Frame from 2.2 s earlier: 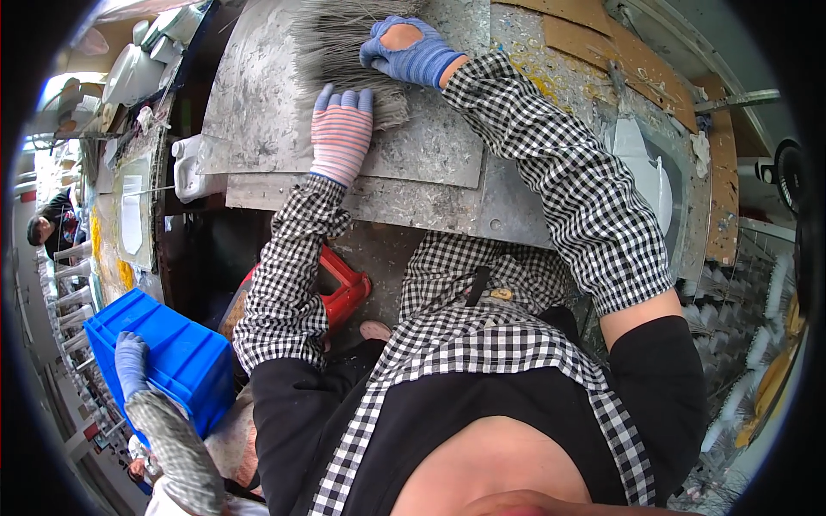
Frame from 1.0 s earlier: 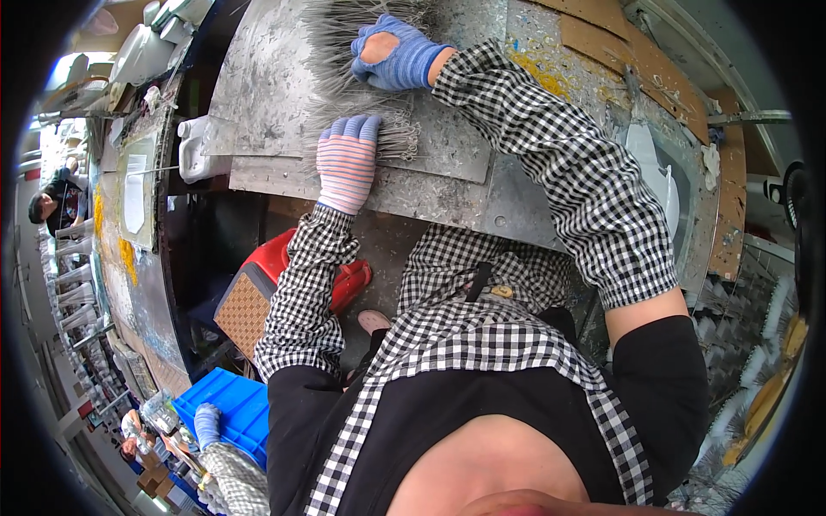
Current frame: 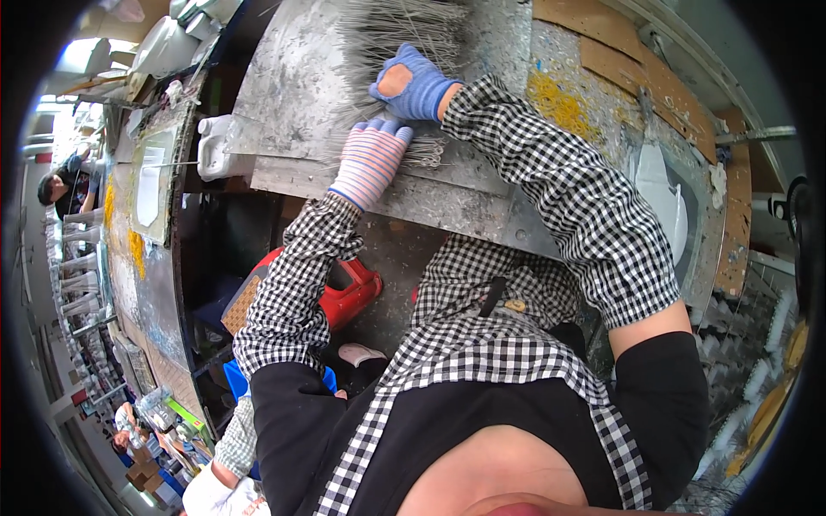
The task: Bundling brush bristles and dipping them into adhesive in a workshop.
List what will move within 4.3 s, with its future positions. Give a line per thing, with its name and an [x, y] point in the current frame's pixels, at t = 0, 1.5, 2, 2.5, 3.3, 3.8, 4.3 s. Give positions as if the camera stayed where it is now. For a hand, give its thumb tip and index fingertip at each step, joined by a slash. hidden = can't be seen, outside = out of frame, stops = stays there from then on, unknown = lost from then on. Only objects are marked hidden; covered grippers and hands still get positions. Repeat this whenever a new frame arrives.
bundle of gray bristles: [391, 146] [512, 186] [562, 203] hidden hidden [473, 169] [497, 214]
left hand: [393, 145]/[403, 131] [556, 208]/[545, 172] [590, 212]/[589, 187] [497, 149]/[500, 126] [512, 160]/[515, 140] [536, 187]/[541, 165] [532, 224]/[536, 200]
right hand: [390, 99]/[389, 93] [503, 253]/[535, 163] [531, 203]/[537, 183] [582, 218]/[600, 114] [520, 178]/[542, 67] [487, 244]/[515, 195] [489, 262]/[487, 262]

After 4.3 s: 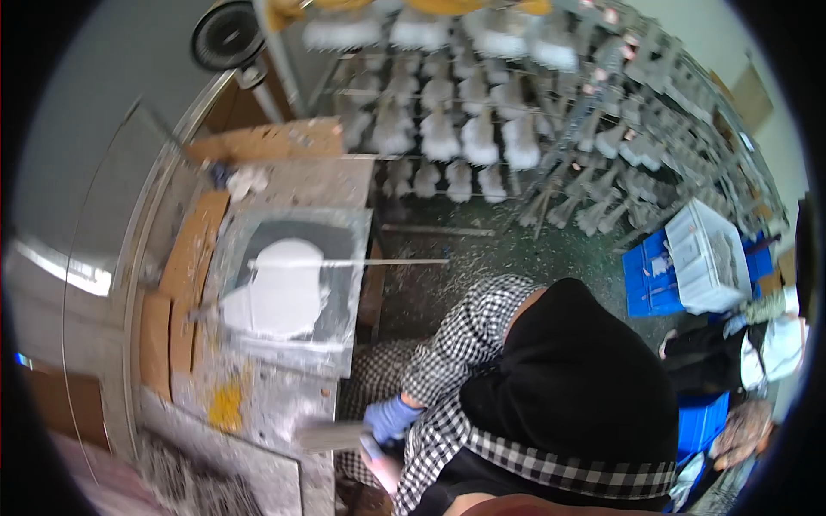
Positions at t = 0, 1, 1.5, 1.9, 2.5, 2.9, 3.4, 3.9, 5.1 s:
bundle of gray bristles: [338, 436] [340, 420] [330, 428] [331, 393] [340, 428] [376, 450] [312, 450] [279, 423] [291, 499]
left hand: [348, 392]/[329, 385] [378, 438]/[369, 425] [363, 454]/[367, 451] [364, 467]/[351, 464] [419, 434]/[365, 426] [412, 451]/[383, 432] [329, 456]/[264, 424] [280, 401]/[264, 398] [277, 486]/[279, 489]
right hand: [376, 448]/[380, 444] [366, 433]/[379, 419] [367, 431]/[380, 427] [362, 431]/[363, 414] [389, 460]/[376, 445] [398, 452]/[386, 439] [374, 459]/[349, 453] [230, 494]/[194, 483] [286, 437]/[244, 420]

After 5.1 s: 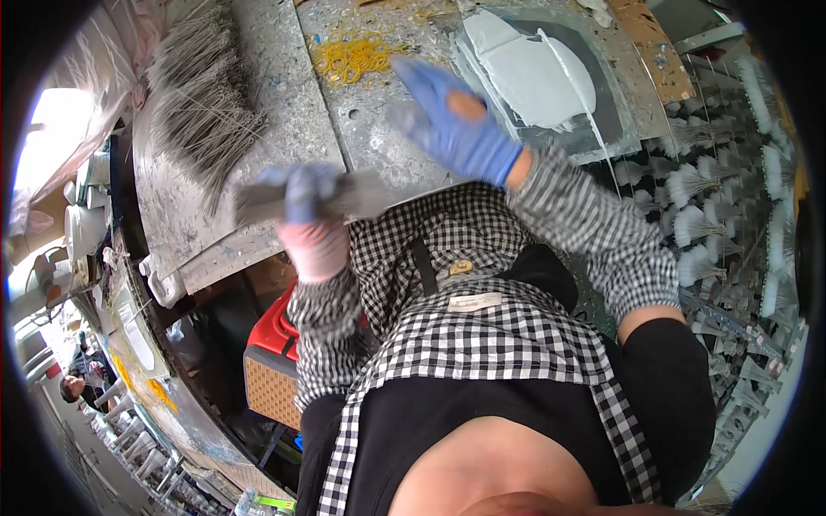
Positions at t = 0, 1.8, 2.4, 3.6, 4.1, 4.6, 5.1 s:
bundle of gray bristles: [310, 200] [406, 244] [434, 236] [456, 255] [433, 193] [430, 208] [425, 183]
left hand: [318, 172]/[313, 176] [373, 219]/[402, 172] [381, 257]/[365, 238] [452, 256]/[454, 224] [457, 220]/[466, 204] [429, 240]/[452, 223] [471, 171]/[451, 141]
right hand: [393, 146]/[386, 85] [422, 251]/[411, 208] [433, 275]/[427, 244] [442, 265]/[442, 255] [445, 247]/[432, 251] [450, 270]/[448, 272] [439, 197]/[425, 121]

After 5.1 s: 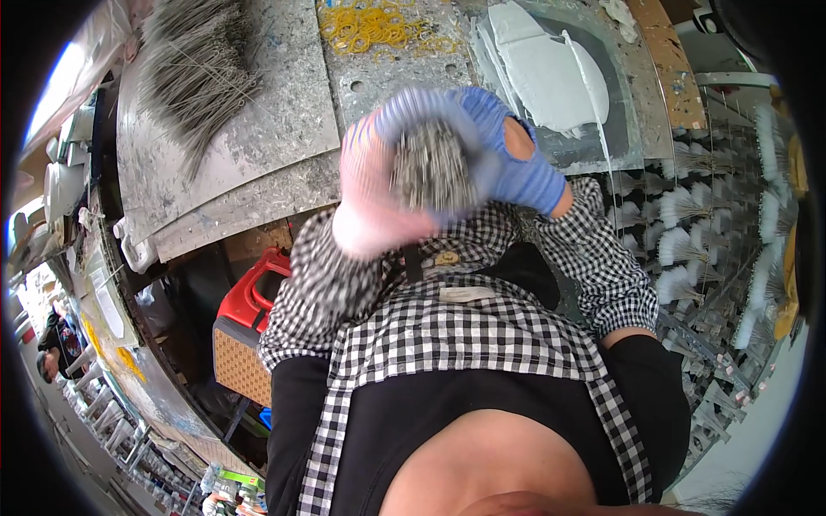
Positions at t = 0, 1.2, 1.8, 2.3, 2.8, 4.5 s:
bundle of gray bristles: [430, 168] [410, 79] hidden hidden hidden hidden
left hand: [488, 165]/[474, 130] [470, 100]/[453, 83] [487, 91]/[485, 32] [491, 102]/[484, 83] [473, 129]/[461, 114] [487, 106]/[500, 78]
right hand: [438, 182]/[436, 101] [380, 125]/[386, 98] [408, 107]/[401, 72] [440, 124]/[432, 83] [425, 153]/[423, 102] [421, 145]/[427, 92]

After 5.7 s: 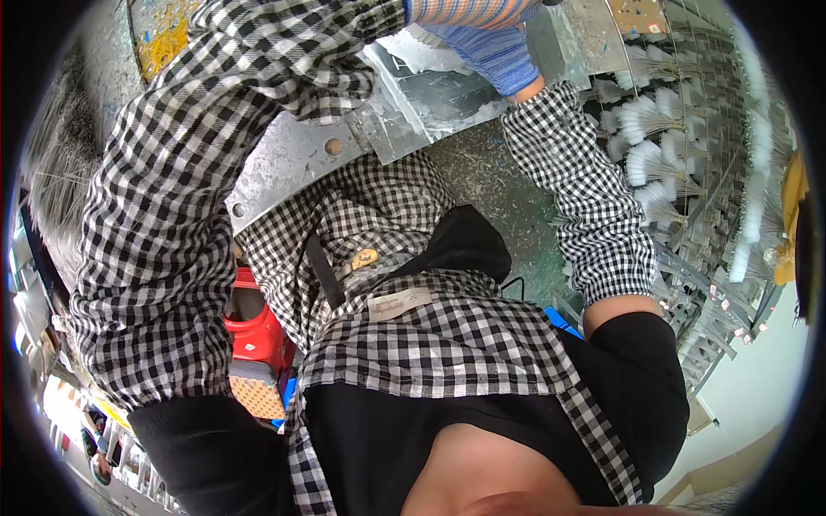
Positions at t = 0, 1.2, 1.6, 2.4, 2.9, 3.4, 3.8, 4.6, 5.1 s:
bundle of gray bristles: hidden hidden [479, 10] [293, 199] [316, 219] [313, 210] [266, 222] [193, 249] [109, 202]
left hand: outside [527, 5]/outside outside [338, 220]/[334, 194] [340, 217]/[341, 212] [343, 216]/[344, 210] [331, 231]/[325, 217] [191, 240]/[171, 206] [121, 158]/[134, 139]

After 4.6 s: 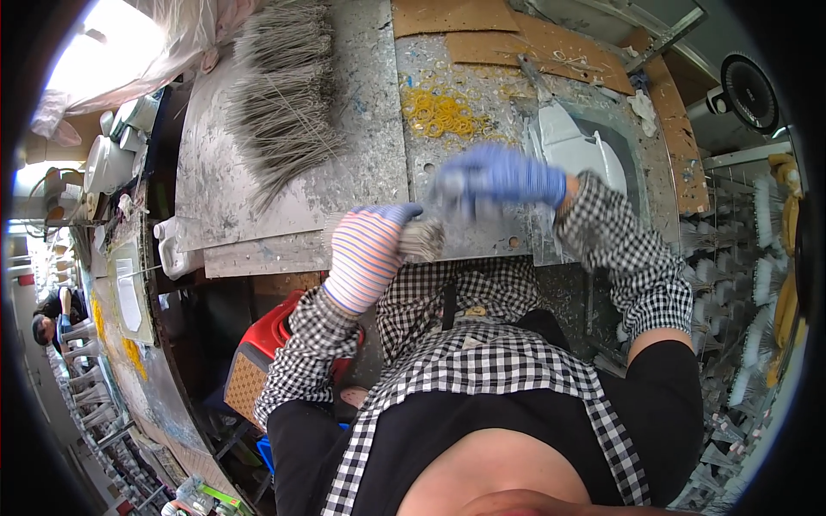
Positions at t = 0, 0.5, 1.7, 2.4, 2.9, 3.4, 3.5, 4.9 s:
bundle of gray bristles: [410, 239] [388, 165] [464, 213] [504, 220] [486, 219] [491, 224] [490, 224] [551, 178]
yellow rubber band: hidden hidden [497, 217] [483, 172] [466, 192] [452, 208] [450, 211] hidden
left hand: [411, 233]/[417, 204] [431, 154]/[430, 149] [484, 220]/[485, 197] [510, 242]/[521, 206] [468, 210]/[490, 207] [462, 211]/[492, 208] [459, 207]/[492, 205] [582, 151]/[570, 147]
right hand: [440, 191]/[448, 198] [460, 101]/[457, 92] [465, 150]/[463, 127] [528, 164]/[534, 108] [576, 210]/[571, 198] [570, 218]/[565, 205] [573, 218]/[569, 206] [554, 201]/[561, 189]

